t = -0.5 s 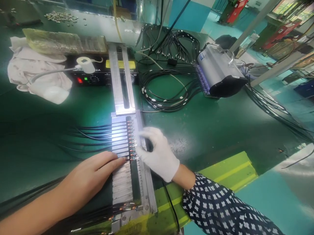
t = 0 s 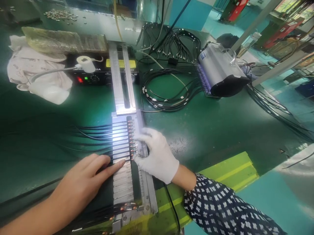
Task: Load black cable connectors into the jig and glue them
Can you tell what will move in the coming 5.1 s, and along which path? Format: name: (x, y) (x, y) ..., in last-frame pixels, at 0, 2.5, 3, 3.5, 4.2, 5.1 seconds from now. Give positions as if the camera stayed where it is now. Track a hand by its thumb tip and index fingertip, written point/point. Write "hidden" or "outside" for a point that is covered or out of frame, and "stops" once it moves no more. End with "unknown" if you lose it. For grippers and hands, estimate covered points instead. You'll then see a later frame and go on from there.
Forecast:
black cable with connector: (56, 181) (41, 203) (41, 203) hidden hidden hidden
black cable with connector: hidden hidden hidden (47, 204) (58, 195) hidden
left hand: (100, 171)/(123, 161) (87, 207)/(95, 205) unknown
right hand: (136, 154)/(132, 138) (141, 157)/(138, 144) (143, 154)/(138, 144) (142, 153)/(138, 144) (138, 161)/(135, 143) (139, 157)/(136, 144)

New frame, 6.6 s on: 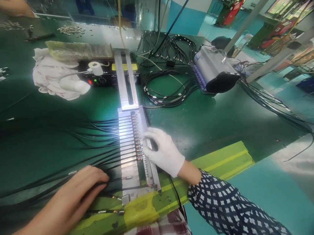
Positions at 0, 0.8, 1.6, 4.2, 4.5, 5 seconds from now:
black cable with connector: (69, 199) (83, 178) (78, 182) hidden hidden hidden
black cable with connector: hidden hidden (84, 200) (74, 185) (78, 182) hidden
left hand: (102, 184)/(105, 182) (112, 177)/(128, 166) (117, 194)/(127, 187) (101, 182)/(126, 169) (102, 182)/(127, 169) unknown
right hand: (144, 147)/(142, 137) (144, 145)/(141, 138) (144, 148)/(141, 140) (149, 144)/(143, 142) stops

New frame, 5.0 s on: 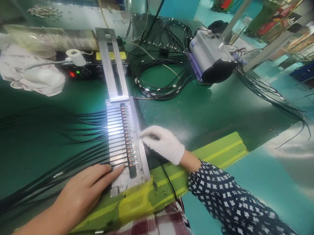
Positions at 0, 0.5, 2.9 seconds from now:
right hand: (142, 139)/(136, 138) (143, 142)/(136, 140) (124, 180)/(122, 190)

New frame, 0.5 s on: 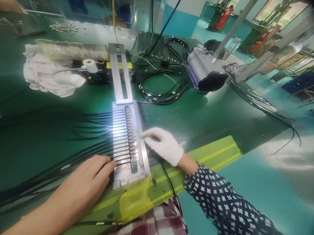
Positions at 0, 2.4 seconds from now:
right hand: (145, 141)/(139, 138) (125, 177)/(123, 187)

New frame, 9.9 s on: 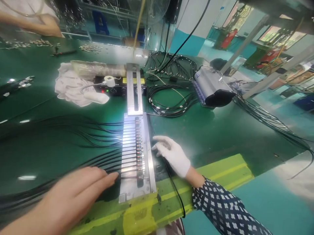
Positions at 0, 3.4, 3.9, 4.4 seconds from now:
black cable with connector: hidden outside (88, 149) (63, 144)

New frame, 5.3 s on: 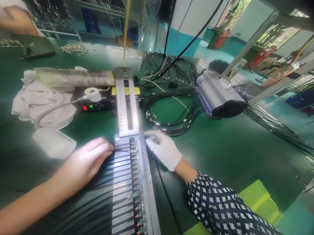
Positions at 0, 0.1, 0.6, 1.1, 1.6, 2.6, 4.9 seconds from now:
slotted metal jig cover: (127, 102) (127, 102) (127, 102) (127, 102) (127, 102) (127, 102) (131, 184)
black cable with connector: (74, 163) (77, 164) (80, 163) (70, 165) hidden hidden hidden
left hand: (109, 151)/(113, 154) (111, 152)/(115, 154) (109, 156)/(119, 155) (107, 165)/(116, 159) (110, 226)/(104, 221) outside (109, 163)/(110, 149)
right hand: (146, 141)/(141, 137) (146, 141)/(141, 137) (148, 144)/(137, 142) (147, 146)/(136, 147) (158, 172)/(148, 170) (157, 173)/(147, 170) (135, 227)/(130, 207)

